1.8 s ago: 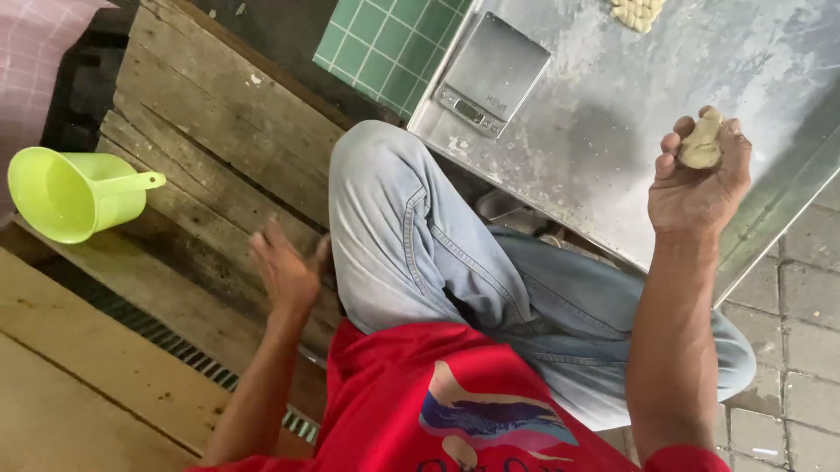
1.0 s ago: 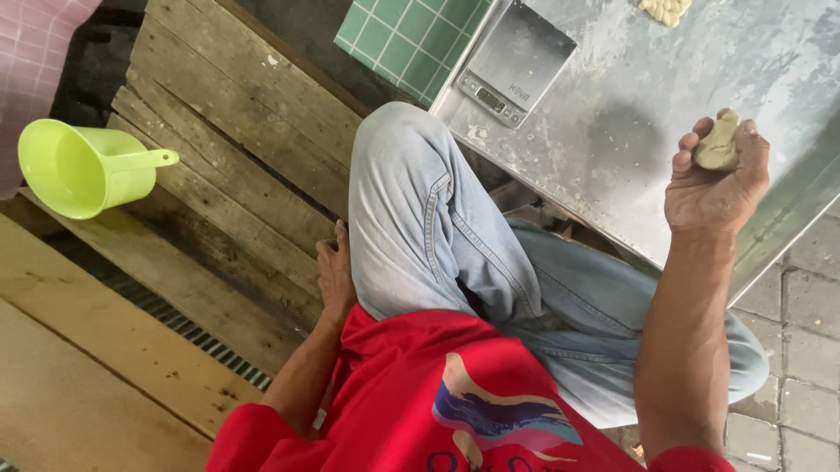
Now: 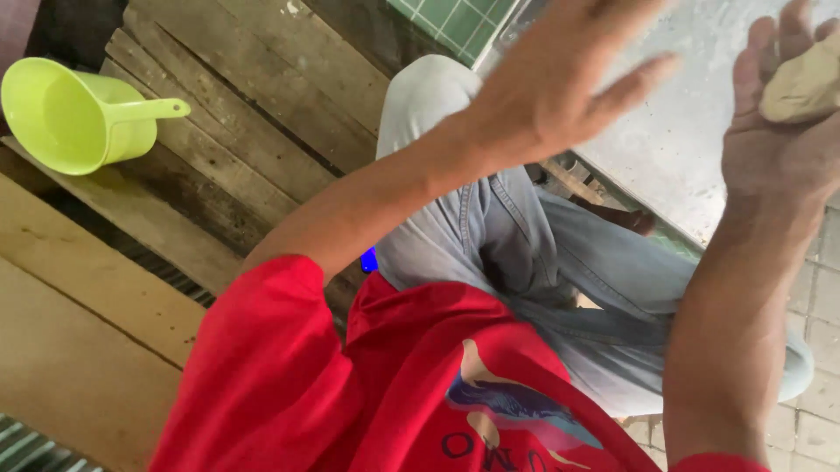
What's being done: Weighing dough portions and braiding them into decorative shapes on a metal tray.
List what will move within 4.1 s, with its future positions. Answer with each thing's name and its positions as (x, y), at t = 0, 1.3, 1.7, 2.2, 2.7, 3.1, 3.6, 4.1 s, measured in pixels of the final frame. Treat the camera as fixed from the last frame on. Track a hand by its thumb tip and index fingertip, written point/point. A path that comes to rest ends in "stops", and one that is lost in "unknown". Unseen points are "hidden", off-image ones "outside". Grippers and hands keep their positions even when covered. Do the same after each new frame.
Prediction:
large dough ball: (803, 84) (605, 120) (602, 138) (606, 138) (623, 141) (604, 141) (597, 137) (626, 93)
right hand: outside/(819, 31) (796, 66)/(718, 45) (786, 81)/(724, 59) (771, 88)/(724, 100) (814, 78)/(735, 78) (702, 97)/(665, 104) (775, 71)/(693, 60) (722, 66)/(733, 62)

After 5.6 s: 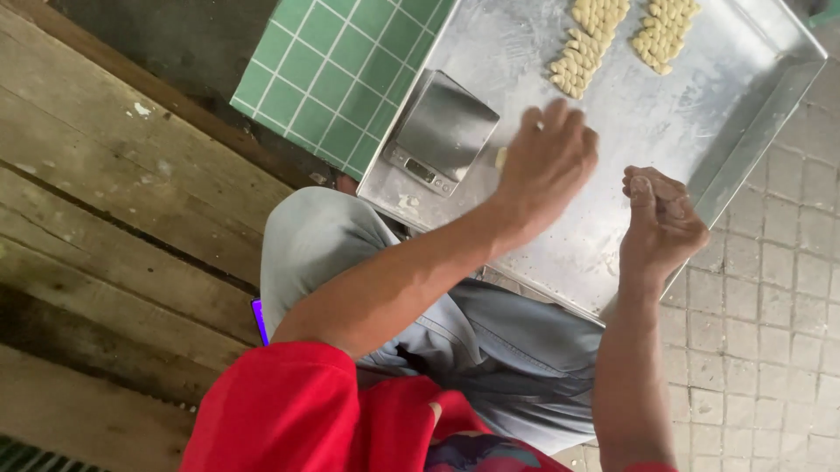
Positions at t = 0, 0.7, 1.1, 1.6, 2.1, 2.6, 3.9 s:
small dough piece: hidden (594, 140) (609, 181) (619, 184) (630, 191) (620, 190) (611, 191)
left hand: (557, 165)/(564, 149) (594, 149)/(586, 135) (612, 188)/(616, 172) (638, 191)/(627, 177) (647, 183)/(636, 185) (636, 176)/(624, 183) (626, 175)/(624, 176)
right hand: (636, 178)/(635, 174) (591, 186)/(595, 166) (615, 187)/(610, 181) (610, 199)/(613, 190) (620, 199)/(637, 182) (612, 198)/(624, 179) (600, 186)/(623, 187)

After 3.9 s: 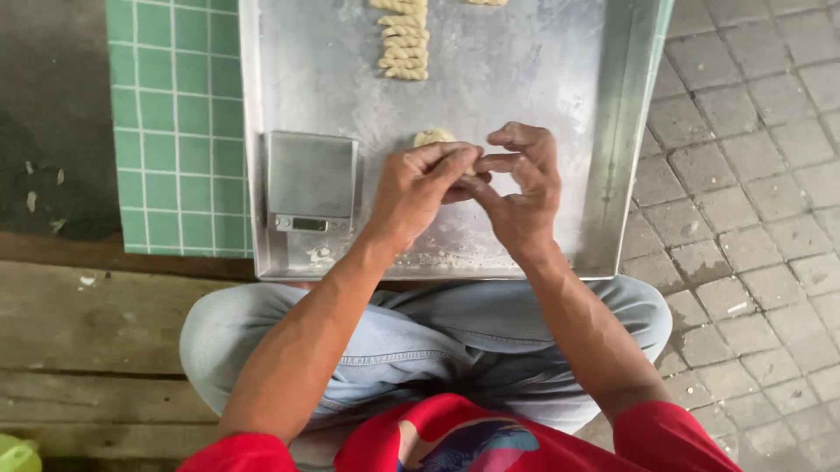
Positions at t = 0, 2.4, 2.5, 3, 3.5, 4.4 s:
small dough piece: (469, 172) hidden hidden hidden hidden (506, 132)
left hand: (469, 153)/(477, 150) (458, 177)/(455, 98) (476, 172)/(477, 108) (453, 162)/(450, 140) (454, 164)/(450, 141) (452, 171)/(451, 147)
right hand: (458, 171)/(477, 163) (465, 204)/(462, 169) (476, 186)/(478, 146) (495, 86)/(538, 44) (481, 147)/(515, 98) (492, 49)/(522, 6)

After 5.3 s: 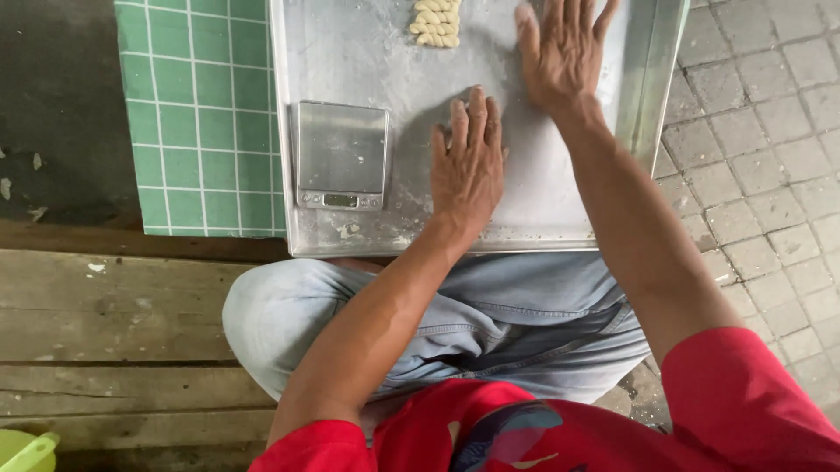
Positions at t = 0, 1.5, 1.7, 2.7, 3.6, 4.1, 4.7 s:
small dough piece: hidden hidden hidden hidden (553, 128) (549, 142) (544, 143)
left hand: (503, 150)/(489, 98) (552, 58)/(551, 63) (561, 56)/(564, 39) (551, 133)/(559, 76) (542, 187)/(538, 132) (541, 188)/(532, 138) (503, 147)/(509, 156)
right hand: (524, 11)/outside (572, 72)/(577, 62) (581, 54)/(586, 36) (552, 135)/(571, 82) (547, 181)/(562, 129) (544, 187)/(559, 134) (565, 141)/(567, 139)

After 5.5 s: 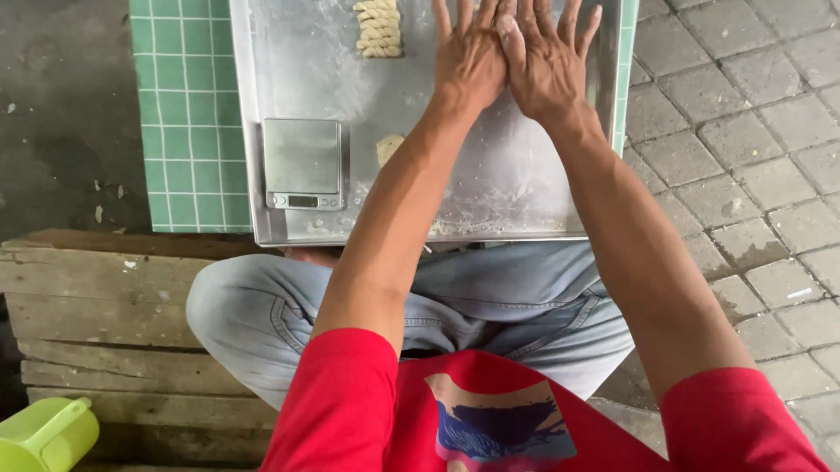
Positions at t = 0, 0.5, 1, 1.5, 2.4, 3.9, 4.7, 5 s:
small dough piece: (495, 72) (500, 32) (507, 46) (498, 64) (500, 92) (485, 119) (451, 102) (433, 104)
left hand: (514, 40)/outside (487, 75)/(494, 23) (502, 78)/(496, 19) (490, 107)/(484, 46) (489, 132)/(491, 75) (465, 109)/(461, 122) (436, 118)/(449, 108) (422, 103)/(432, 99)
right hand: (512, 30)/outside (493, 72)/(519, 22) (502, 72)/(527, 21) (492, 108)/(518, 55) (494, 135)/(521, 84) (522, 154)/(520, 145) (466, 97)/(462, 96) (443, 99)/(442, 98)

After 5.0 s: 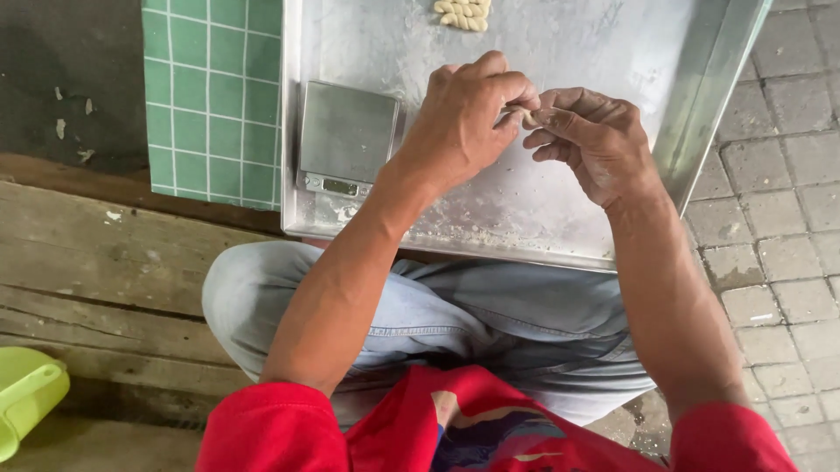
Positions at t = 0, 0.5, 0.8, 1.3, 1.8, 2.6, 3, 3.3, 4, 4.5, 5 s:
small dough piece: (528, 117) (526, 120) (544, 104) (557, 82) (565, 79) (554, 85) (561, 84) (557, 86) (557, 88) (556, 81) (557, 79)
left hand: (516, 113)/(531, 112) (521, 106)/(534, 97) (519, 80)/(499, 79) (555, 89)/(552, 93) (553, 89)/(559, 79) (549, 76)/(545, 60) (560, 78)/(551, 41) (554, 78)/(544, 55) (559, 80)/(563, 70) (547, 83)/(546, 57) (558, 71)/(557, 52)
right hand: (542, 113)/(537, 109) (541, 118)/(527, 129) (557, 107)/(549, 114) (560, 104)/(564, 93) (560, 101)/(563, 93) (558, 105)/(562, 83) (566, 105)/(566, 85) (555, 103)/(566, 79) (561, 112)/(564, 85) (553, 108)/(569, 70) (556, 110)/(571, 77)

